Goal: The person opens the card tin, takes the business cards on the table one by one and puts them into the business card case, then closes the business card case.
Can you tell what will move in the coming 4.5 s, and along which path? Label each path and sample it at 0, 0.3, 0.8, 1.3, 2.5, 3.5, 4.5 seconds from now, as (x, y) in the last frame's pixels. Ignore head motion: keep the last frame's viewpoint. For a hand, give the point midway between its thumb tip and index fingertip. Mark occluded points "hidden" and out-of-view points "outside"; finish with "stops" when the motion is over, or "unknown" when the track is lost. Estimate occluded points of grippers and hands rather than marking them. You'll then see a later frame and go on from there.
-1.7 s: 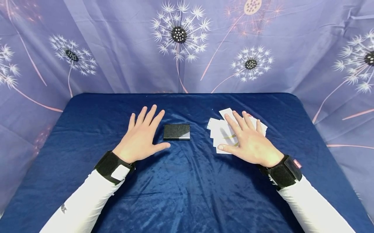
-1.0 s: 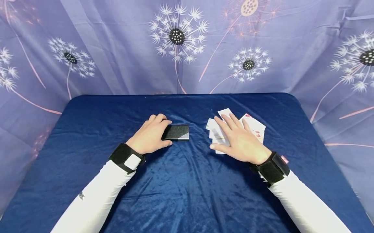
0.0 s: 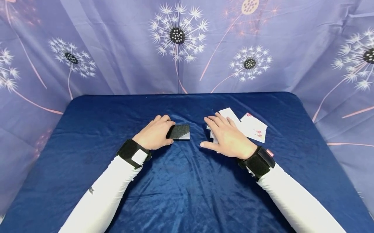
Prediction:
black business card case: (178, 132) (178, 133) (183, 137) (187, 143) (188, 145) (187, 144) (186, 142)
left hand: (177, 134) (176, 135) (181, 139) (184, 145) (185, 149) (179, 131) (177, 130)
right hand: (204, 131) (203, 131) (201, 135) (199, 143) (199, 147) (202, 148) (199, 152)

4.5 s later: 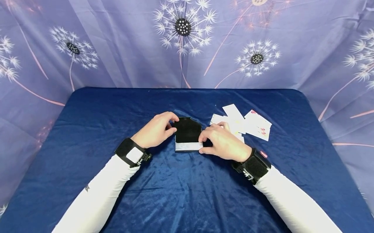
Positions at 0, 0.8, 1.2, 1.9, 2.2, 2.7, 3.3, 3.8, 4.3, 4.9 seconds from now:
left hand: (180, 126) (179, 128) (180, 129) (181, 137) stops
right hand: (202, 149) (202, 148) (202, 148) (202, 148) (202, 149) (203, 149) (218, 138) (244, 132) (235, 126) (235, 125)

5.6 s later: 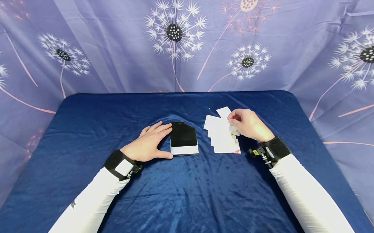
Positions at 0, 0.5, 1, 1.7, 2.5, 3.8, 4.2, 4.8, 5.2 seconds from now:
white business card with pale blue print: (217, 124) (210, 121) (196, 123) (185, 128) (184, 132) (184, 143) (184, 146) stops
right hand: (231, 121) (225, 117) (210, 117) (198, 121) (196, 124) (195, 135) (196, 139) (203, 132) (223, 120)

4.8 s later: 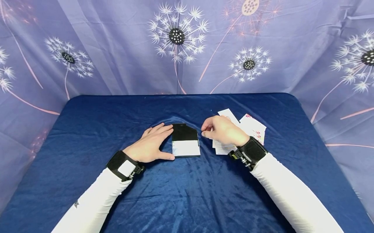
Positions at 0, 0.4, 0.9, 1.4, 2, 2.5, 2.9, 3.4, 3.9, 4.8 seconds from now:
white business card with red flowers: (252, 124) (252, 124) (252, 124) (252, 124) (248, 122) (233, 120) (220, 119) (201, 123) (187, 129) (186, 133)
right hand: (204, 134) (225, 122) (251, 122) (259, 126) (258, 118) (244, 115) (230, 115) (211, 117) (196, 122) (192, 126)

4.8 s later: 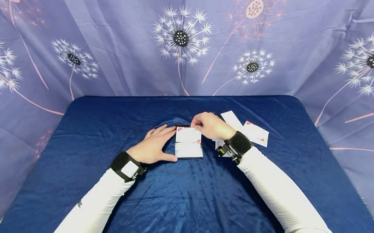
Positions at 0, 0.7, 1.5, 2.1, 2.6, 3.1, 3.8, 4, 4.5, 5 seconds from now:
white business card with red flowers: (189, 135) (188, 144) (189, 149) stops
white business card with red flowers: (256, 131) (256, 131) (256, 131) (256, 131) (256, 131) (256, 131) (257, 133) (257, 132) (254, 129) (243, 124)
right hand: (195, 127) (194, 135) (195, 142) (207, 134) (238, 126) (257, 130) (261, 132) (262, 129) (262, 123) (251, 118)

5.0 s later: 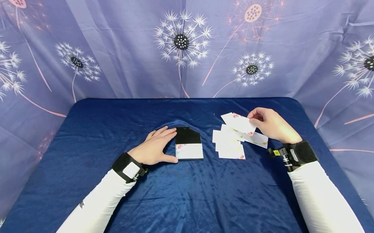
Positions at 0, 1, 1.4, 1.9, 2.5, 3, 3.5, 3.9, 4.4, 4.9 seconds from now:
white business card with red flowers: (243, 125) (212, 125) (201, 128) (190, 134) (188, 139) (188, 145) (189, 150) stops
right hand: (251, 120) (221, 120) (210, 122) (197, 127) (194, 131) (193, 138) (194, 144) (205, 136) (231, 131) (257, 136)

